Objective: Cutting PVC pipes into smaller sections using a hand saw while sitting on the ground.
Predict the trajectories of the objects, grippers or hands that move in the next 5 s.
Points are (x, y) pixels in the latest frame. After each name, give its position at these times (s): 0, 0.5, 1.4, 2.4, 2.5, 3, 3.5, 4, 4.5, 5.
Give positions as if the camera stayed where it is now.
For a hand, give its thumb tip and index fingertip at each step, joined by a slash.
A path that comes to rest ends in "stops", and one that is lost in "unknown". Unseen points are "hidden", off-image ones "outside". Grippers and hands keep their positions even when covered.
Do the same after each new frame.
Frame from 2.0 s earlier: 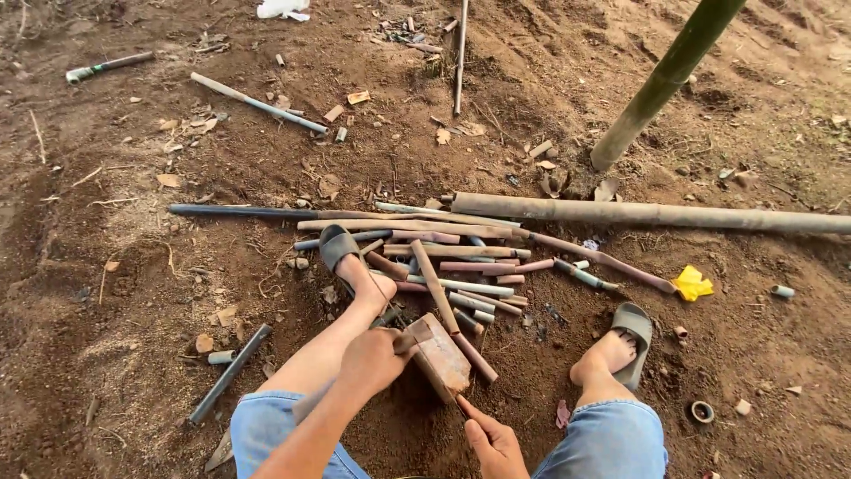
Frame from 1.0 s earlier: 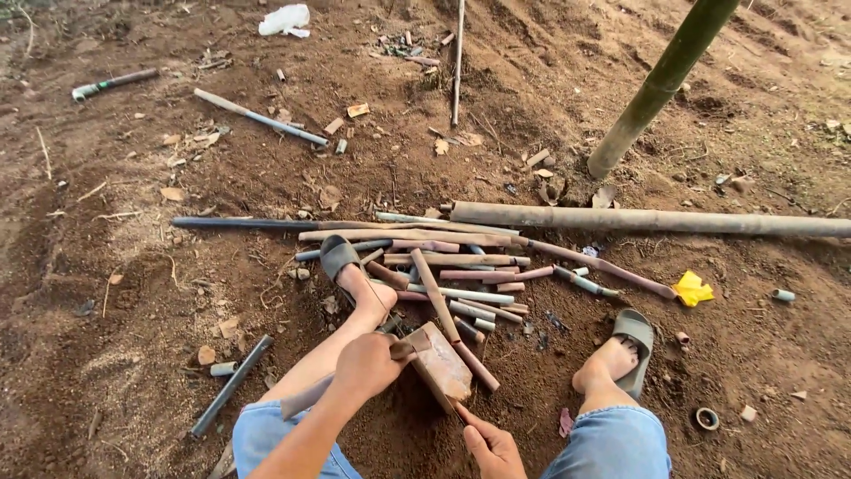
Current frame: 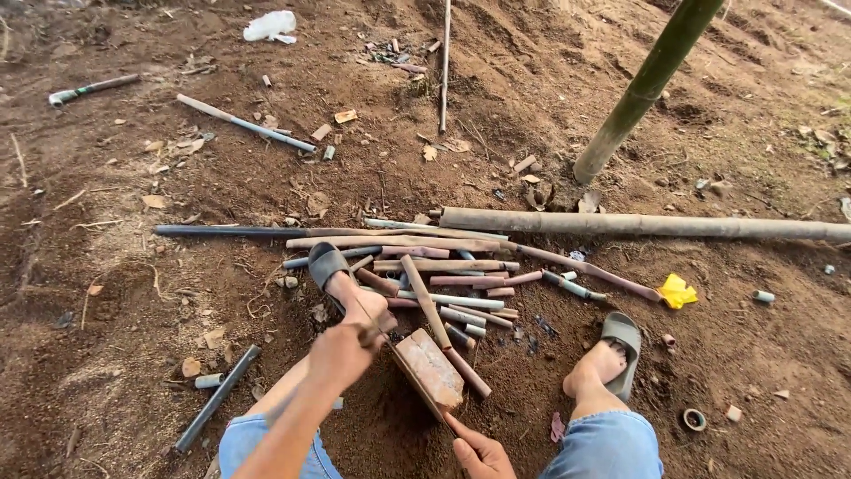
hammer with grey handle: (371, 334) (409, 370) (401, 356) (379, 356) (405, 385) (404, 392) (403, 389) (387, 371) (366, 341) (360, 350)
long thin metal blade: (414, 377) (426, 383) hidden (413, 388) (411, 378) (401, 376) (400, 374) (400, 379) (400, 373) (392, 377)
left hand: (379, 335)/(363, 353) (404, 386)/(395, 384) (391, 368)/(384, 367) (385, 366)/(370, 370) (405, 392)/(394, 396) (408, 401)/(393, 413) (411, 401)/(397, 411) (397, 376)/(381, 394) (372, 351)/(355, 362) (370, 360)/(352, 368)

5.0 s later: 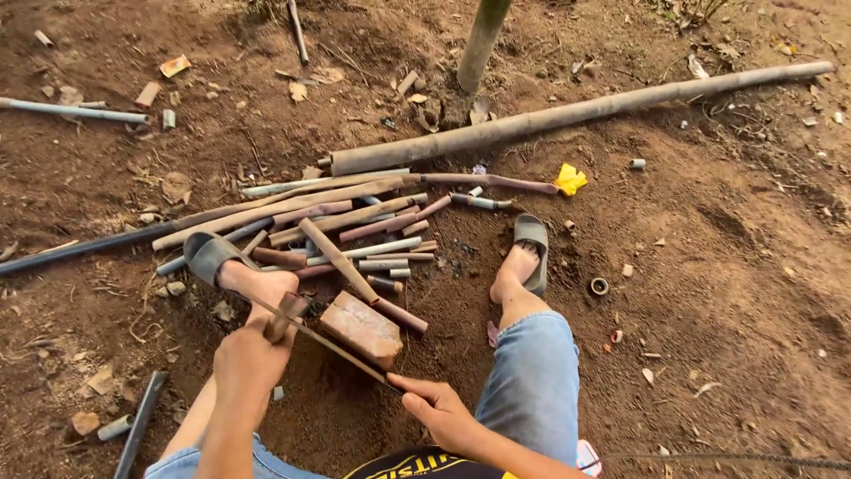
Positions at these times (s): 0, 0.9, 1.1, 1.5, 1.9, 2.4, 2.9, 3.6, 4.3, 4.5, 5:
hammer with grey handle: (279, 323) (296, 336) (300, 339) (298, 336) (276, 333) (311, 348) (323, 344) (331, 348) (320, 338) (300, 323) (304, 327)
long thin metal blade: (320, 339) (315, 339) (317, 339) (312, 339) (306, 341) (329, 351) (340, 343) (335, 336) (345, 340) stops
left hand: (292, 329)/(276, 343) (312, 345)/(304, 360) (317, 343)/(301, 361) (313, 348)/(297, 361) (295, 343)/(270, 357) (323, 355)/(303, 367) (337, 349)/(320, 357) (344, 358)/(329, 368) (328, 344)/(325, 339) (305, 333)/(301, 331) (309, 338)/(307, 336)
right hand: (406, 396)/(390, 377) (408, 398)/(390, 384) (409, 398)/(393, 387) (404, 403)/(392, 394) (401, 407)/(389, 396) (401, 405)/(387, 403) (405, 400)/(386, 395) (404, 402)/(386, 393) (405, 399)/(389, 377) stops

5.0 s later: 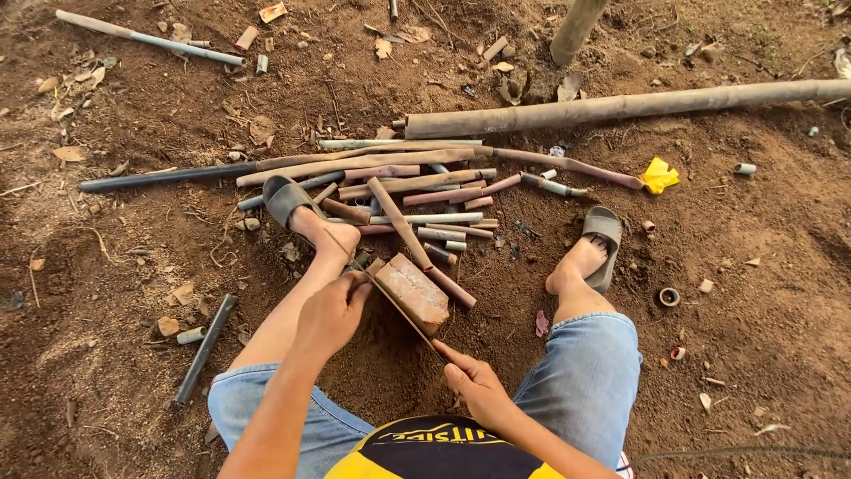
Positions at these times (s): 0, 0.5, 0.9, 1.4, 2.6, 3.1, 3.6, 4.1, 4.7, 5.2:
hammer with grey handle: (363, 278) (363, 277) (359, 273) (365, 274) (389, 287) (373, 277) (394, 304) (385, 314) (377, 313) (354, 279)
long thin metal blade: (392, 301) (394, 301) (400, 302) (402, 301) (409, 277) (405, 278) (411, 311) (390, 308) (396, 322) (402, 306)
left hand: (367, 289)/(364, 287) (372, 291)/(366, 292) (374, 286)/(361, 293) (377, 286)/(366, 287) (390, 302)/(385, 302) (372, 290)/(366, 286) (392, 309)/(379, 312) (387, 325)/(378, 326) (377, 318)/(368, 318) (363, 289)/(353, 296)
right hand: (448, 369)/(434, 342) (447, 367)/(433, 340) (449, 365)/(435, 338) (450, 366)/(436, 339) (462, 352)/(450, 328) (461, 355)/(450, 330) (457, 371)/(440, 348) (451, 382)/(434, 356) (449, 377)/(432, 353) (454, 368)/(441, 343)

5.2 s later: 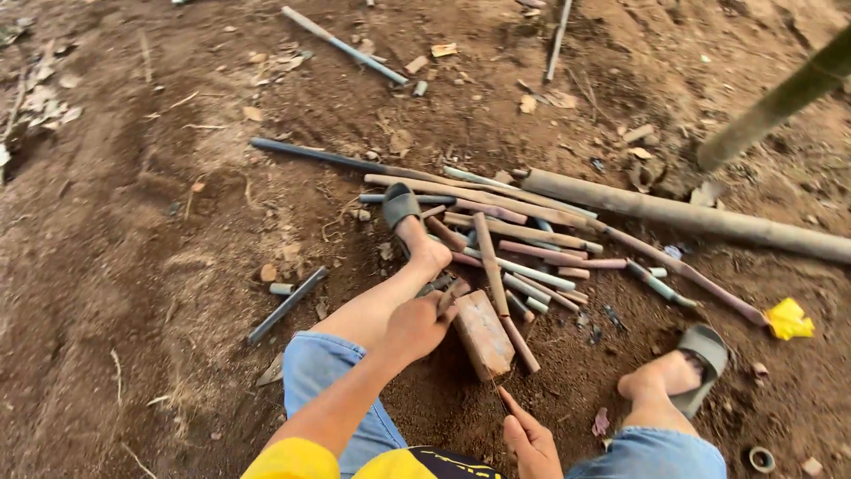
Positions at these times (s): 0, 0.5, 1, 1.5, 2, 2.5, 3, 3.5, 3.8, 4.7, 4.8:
hammer with grey handle: (445, 301) (452, 311) (468, 330) (446, 308) (481, 339) (447, 305) (448, 316) (463, 343) (451, 321) (461, 359) (456, 338)
long thin metal blade: (476, 343) (488, 342) (490, 328) (478, 343) (493, 327) (477, 339) (472, 349) (473, 349) (469, 350) (468, 340) (471, 341)
left hand: (451, 313)/(439, 316) (453, 320)/(445, 323) (454, 342)/(456, 338) (441, 312)/(435, 313) (467, 351)/(467, 343) (457, 316)/(435, 311) (462, 331)/(440, 330) (467, 349)/(447, 348) (458, 329)/(440, 333) (473, 367)/(460, 363) (465, 348)/(452, 346)
right hand: (509, 423)/(502, 393) (514, 418)/(508, 391) (518, 415)/(513, 386) (514, 419)/(506, 391) (518, 414)/(512, 386) (511, 421)/(503, 395) (508, 422)/(497, 395) (505, 421)/(493, 396) (502, 422)/(492, 395) (500, 429)/(486, 403) (501, 428)/(487, 402)

